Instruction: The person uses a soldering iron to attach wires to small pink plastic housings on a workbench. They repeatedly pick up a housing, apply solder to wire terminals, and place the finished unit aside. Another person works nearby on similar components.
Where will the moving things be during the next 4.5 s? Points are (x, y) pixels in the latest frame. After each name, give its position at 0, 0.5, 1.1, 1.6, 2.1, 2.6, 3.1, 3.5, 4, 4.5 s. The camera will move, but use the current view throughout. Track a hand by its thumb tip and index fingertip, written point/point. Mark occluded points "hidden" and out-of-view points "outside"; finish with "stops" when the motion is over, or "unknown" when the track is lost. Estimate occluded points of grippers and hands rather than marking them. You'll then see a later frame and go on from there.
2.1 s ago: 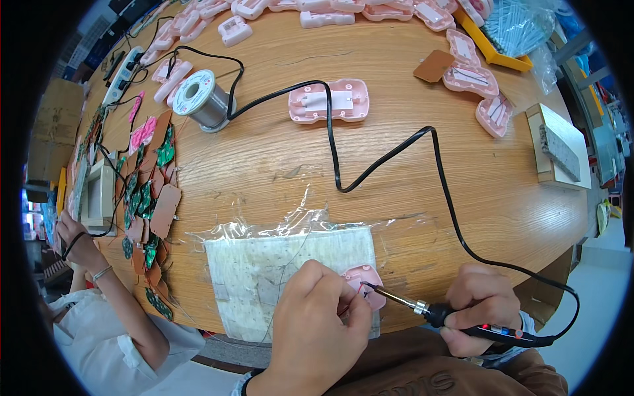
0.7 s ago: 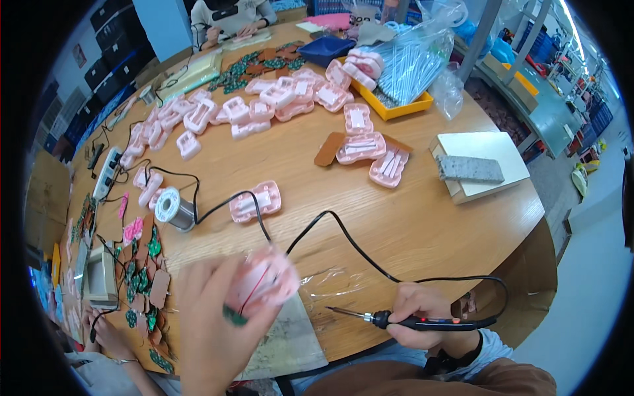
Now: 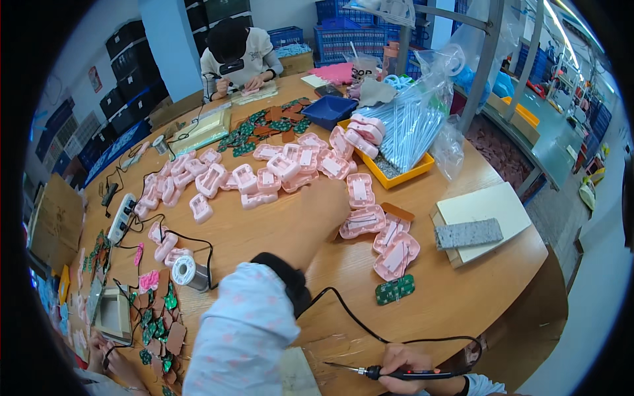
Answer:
black soldering iron: (390, 373) (395, 373) (401, 365) (390, 368) (354, 362) (364, 391) outside outside stops
pink plastic housing: hidden (332, 169) (294, 383) (296, 381) (296, 381) (287, 389) stops
left hand: (344, 201)/(338, 191) (301, 183)/(295, 183) (268, 376)/(261, 373) (288, 390)/(281, 384) (294, 391)/(287, 383) (292, 394)/(283, 392) (295, 393)/(286, 392) outside/(288, 395) outside/(288, 395) (290, 395)/(283, 394)
right hand: (379, 380)/(386, 373) (385, 381)/(389, 371) (392, 371)/(404, 352) (385, 376)/(399, 357) (343, 370)/(354, 353) outside/(362, 384) outside outside outside outside

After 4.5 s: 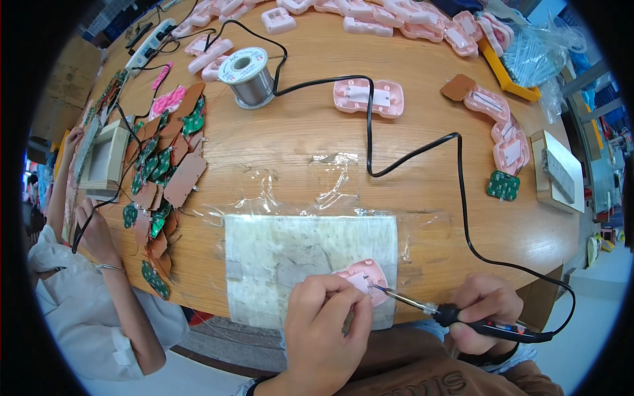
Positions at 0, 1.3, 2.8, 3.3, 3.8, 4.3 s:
black soldering iron: (464, 320) hidden (513, 272) (483, 295) (493, 307) (459, 323)
green and brown circuit board with wires: hidden hidden (400, 353) (382, 342) (367, 332) hidden
left hand: (358, 297)/(353, 294) (198, 125)/(184, 131) (350, 345)/(377, 335) (398, 336)/(392, 326) (356, 296)/(350, 293) (356, 295)/(352, 294)

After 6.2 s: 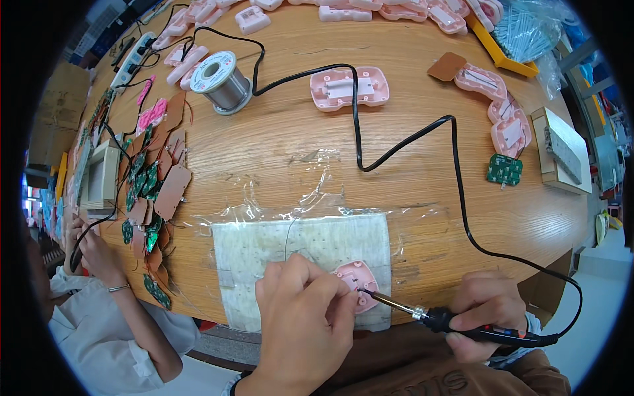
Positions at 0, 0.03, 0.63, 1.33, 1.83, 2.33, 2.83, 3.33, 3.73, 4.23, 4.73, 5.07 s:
black soldering iron: (458, 324) (458, 324) (471, 318) (482, 310) (463, 322) (473, 315) (461, 321) (458, 320) (468, 316) (472, 316) (476, 317) (484, 311)
left hand: (346, 300)/(340, 297) (346, 300)/(340, 297) (347, 299)/(342, 298) (347, 319)/(340, 313) (348, 295)/(344, 295) (350, 296)/(346, 298) (349, 298)/(345, 300) (345, 297)/(343, 299) (345, 295)/(342, 297) (346, 295)/(343, 297) (350, 296)/(343, 300) (347, 320)/(343, 311)
right hand: (441, 343)/(459, 322) (441, 344)/(458, 322) (455, 332)/(470, 316) (468, 324)/(486, 305) (448, 335)/(463, 320) (457, 329)/(473, 313) (445, 334)/(457, 322) (446, 332)/(458, 319) (454, 330)/(469, 313) (456, 330)/(471, 313) (460, 330)/(476, 313) (470, 324)/(485, 306)

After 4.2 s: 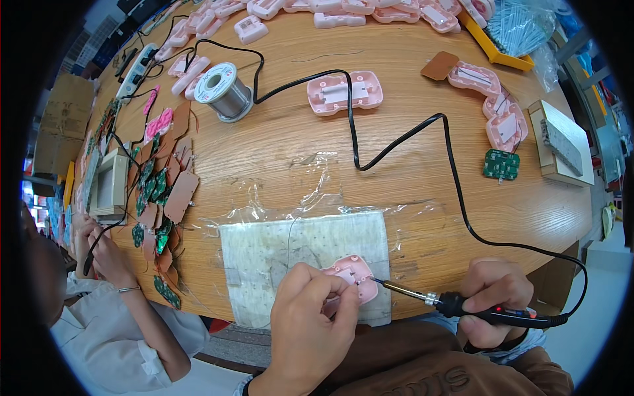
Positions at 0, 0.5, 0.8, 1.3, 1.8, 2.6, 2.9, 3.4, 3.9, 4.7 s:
black soldering iron: (470, 309) (473, 310) (482, 304) (471, 304) (452, 308) (487, 293) (509, 265) (473, 276) (473, 264) (508, 260)
pink plastic housing: (345, 281) (345, 281) (345, 281) (345, 281) (345, 281) (347, 285) (345, 288) (521, 108) (492, 150) (492, 150)
pink plastic housing: (345, 92) (345, 92) (345, 92) (345, 92) (345, 92) (345, 92) (345, 92) (345, 92) (345, 92) (365, 285)
green and brown circuit board with wires: hidden (360, 326) (358, 325) (356, 323) (361, 324) (346, 322) (394, 283) (500, 154) (489, 190) (489, 190)
left hand: (347, 291)/(344, 293) (351, 292)/(344, 295) (347, 314)/(342, 305) (348, 280)/(341, 278) (348, 282)/(344, 281) (352, 294)/(334, 278) (343, 302)/(323, 274) (531, 125)/(491, 99) (342, 88)/(326, 71) (357, 288)/(340, 266)
right hand: (454, 323)/(468, 307) (459, 324)/(474, 306) (469, 317)/(483, 300) (456, 317)/(472, 299) (441, 318)/(453, 307) (475, 315)/(491, 284) (515, 299)/(501, 248) (442, 284)/(453, 266) (443, 276)/(450, 257) (491, 280)/(508, 238)

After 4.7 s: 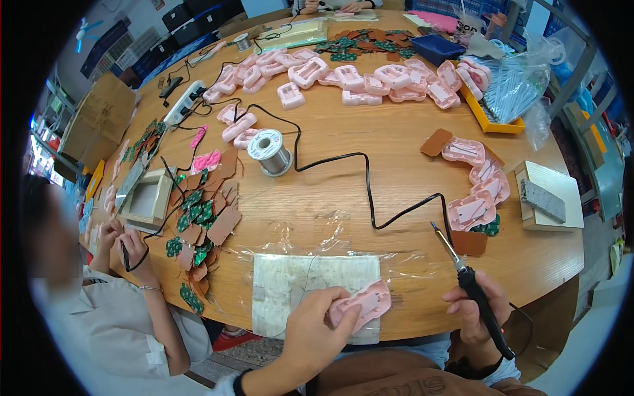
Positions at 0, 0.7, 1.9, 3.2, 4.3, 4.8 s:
black soldering iron: (474, 294) (445, 299) (430, 335) (448, 327) (462, 308) (407, 305)
pink plastic housing: (361, 306) (349, 294) stops
green and brown circuit board with wires: hidden hidden hidden hidden (219, 206) (342, 268)
thin solder wire strand: (308, 272) (324, 282) (341, 321) hidden hidden hidden
left hand: (355, 309)/(344, 292) (335, 308)/(331, 303) (343, 321)/(335, 319) (310, 297)/(299, 294) (207, 228)/(206, 222) (328, 291)/(322, 285)
right hand: (460, 309)/(475, 277) (430, 308)/(449, 286) (415, 344)/(427, 328) (433, 335)/(449, 321) (452, 320)/(473, 294) (357, 342)/(368, 317)

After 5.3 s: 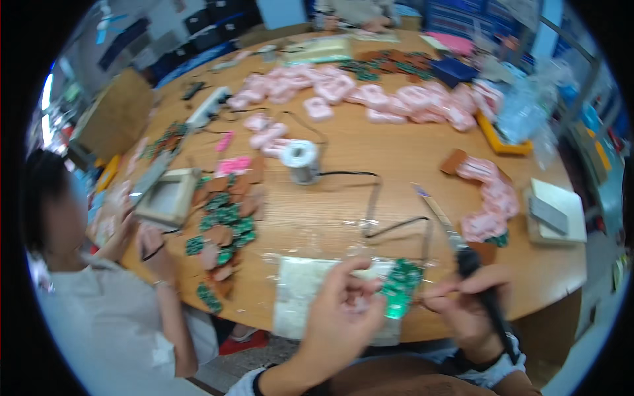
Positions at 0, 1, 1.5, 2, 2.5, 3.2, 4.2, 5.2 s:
black soldering iron: (477, 279) (471, 273) (460, 263) (470, 294) (463, 318) (457, 314) (454, 310) (451, 311)
green and brown circuit board with wires: (400, 288) (389, 338) (392, 334) hidden hidden hidden hidden hidden
left hand: (386, 299)/(374, 263) (398, 304)/(399, 294) (407, 297)/(406, 289) (342, 353)/(341, 347) (377, 308)/(372, 304) (376, 304)/(372, 302) stops
right hand: (424, 311)/(457, 288) (419, 301)/(454, 273) (420, 286)/(447, 261) (453, 312)/(473, 275) (448, 329)/(463, 310) (442, 324)/(454, 310) (440, 322)/(452, 306) (438, 321)/(446, 308)

